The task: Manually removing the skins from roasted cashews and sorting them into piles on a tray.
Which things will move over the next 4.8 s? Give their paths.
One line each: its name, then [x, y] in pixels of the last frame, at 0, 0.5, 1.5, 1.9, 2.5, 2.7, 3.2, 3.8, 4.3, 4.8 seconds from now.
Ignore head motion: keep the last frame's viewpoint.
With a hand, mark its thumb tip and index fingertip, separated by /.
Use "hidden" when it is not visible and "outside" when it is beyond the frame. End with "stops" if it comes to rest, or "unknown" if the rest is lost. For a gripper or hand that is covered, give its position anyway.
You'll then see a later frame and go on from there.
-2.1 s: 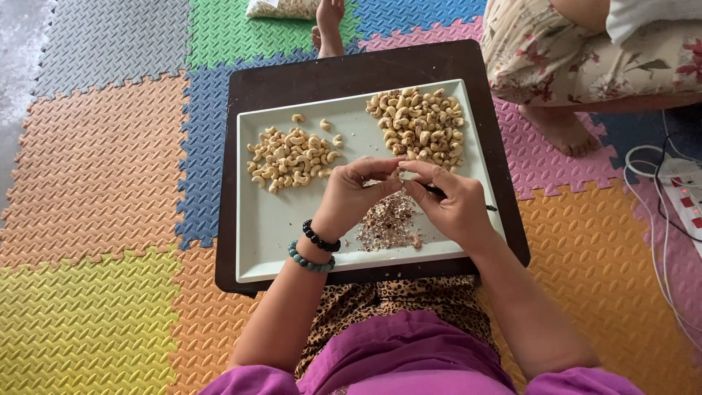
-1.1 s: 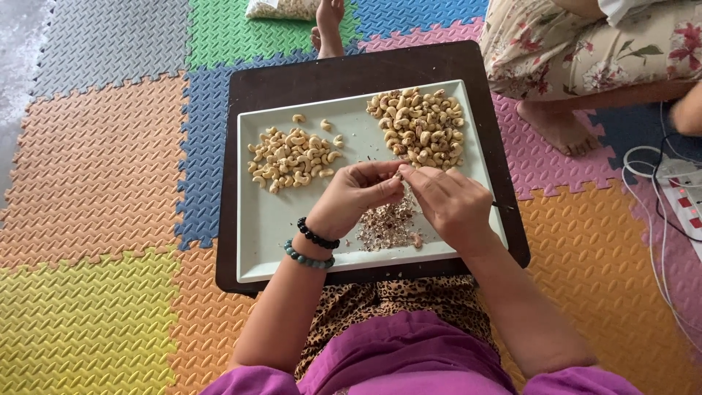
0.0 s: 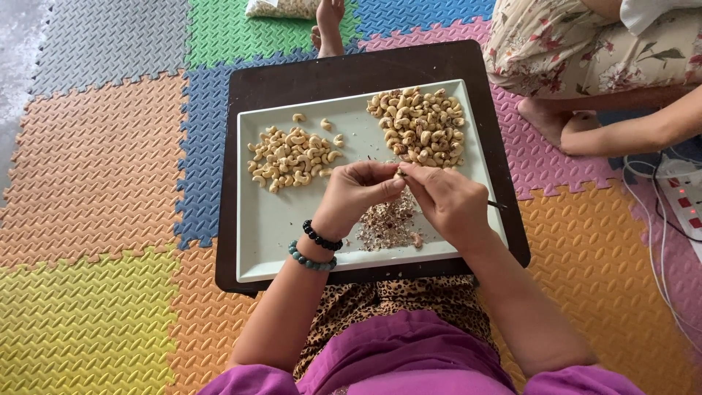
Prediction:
small black-handled knife: [441, 189] [449, 177] [443, 177] [437, 185] stops
cashew: [398, 176] [398, 169] [349, 154] stops
cashew: hidden hidden [417, 167] [400, 162] [402, 169] [400, 163] [400, 168] stops
left hand: [402, 183]/[397, 170] [387, 164]/[394, 170] [405, 180]/[410, 168] [388, 168]/[394, 156] [392, 172]/[398, 162] [394, 172]/[397, 158] [397, 174]/[399, 161] stops
right hand: [408, 178]/[404, 165] [435, 159]/[432, 140] [415, 177]/[430, 134] [404, 177]/[405, 154] [405, 171]/[400, 160] [410, 170]/[407, 156] [406, 175]/[403, 161] [401, 176]/[402, 159] [407, 173]/[405, 159] [409, 173]/[406, 167]

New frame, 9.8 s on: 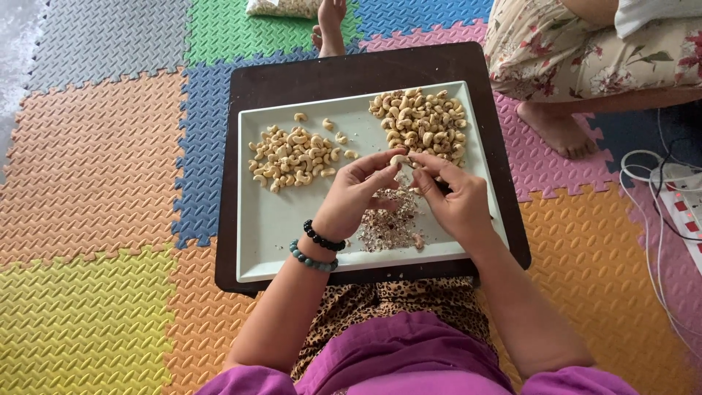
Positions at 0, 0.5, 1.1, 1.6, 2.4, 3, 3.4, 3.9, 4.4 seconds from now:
small black-handled knife: [442, 187] [437, 185] [442, 184] [458, 177] [463, 175] [454, 182] [438, 188] stops
cashew: hidden hidden [417, 191] [417, 191] hidden hidden [408, 167] stops
left hand: [396, 167]/[398, 151] [396, 167]/[399, 159] [381, 164]/[398, 160] [323, 143]/[313, 116] [424, 201]/[418, 190] [417, 178]/[416, 172] [404, 173]/[406, 155] [403, 172]/[404, 158] [395, 172]/[403, 163]
right hand: [414, 170]/[412, 156] [408, 170]/[406, 155] [415, 169]/[411, 159] [444, 157]/[441, 140] [451, 156]/[452, 138] [437, 165]/[434, 151] [413, 173]/[407, 161] [412, 173]/[409, 162] [417, 172]/[414, 164]

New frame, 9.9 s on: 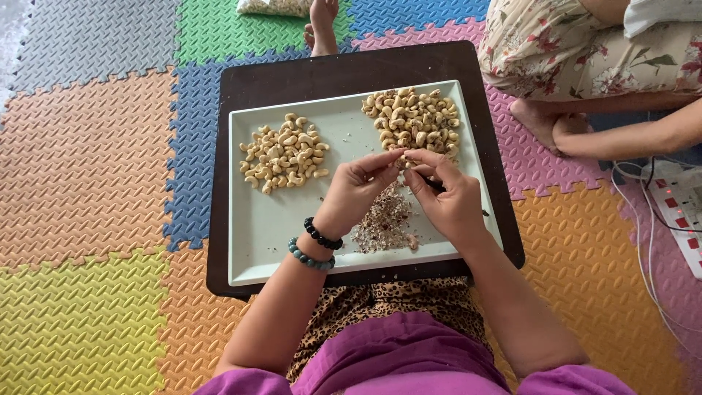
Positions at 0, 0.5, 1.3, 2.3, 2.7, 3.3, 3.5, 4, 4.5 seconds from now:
small black-handled knife: [433, 184] [433, 185] [433, 185] [434, 184] [465, 161] [460, 162] [471, 168] [472, 172] [442, 182]
cashew: hidden hidden hidden hidden hidden hidden hidden [421, 146] [402, 156]
left hand: [400, 171]/[401, 148] [400, 172]/[401, 151] [399, 174]/[401, 155] [394, 160]/[400, 163] [321, 136]/[321, 126] [418, 160]/[426, 156] [416, 162]/[419, 152] [414, 153]/[424, 143] [395, 168]/[398, 139]
right hand: [407, 169]/[409, 154] [409, 172]/[409, 156] [408, 171]/[407, 154] [410, 169]/[407, 154] [452, 148]/[455, 128] [448, 150]/[454, 128] [457, 147]/[460, 124] [458, 151]/[459, 130] [412, 168]/[411, 151]

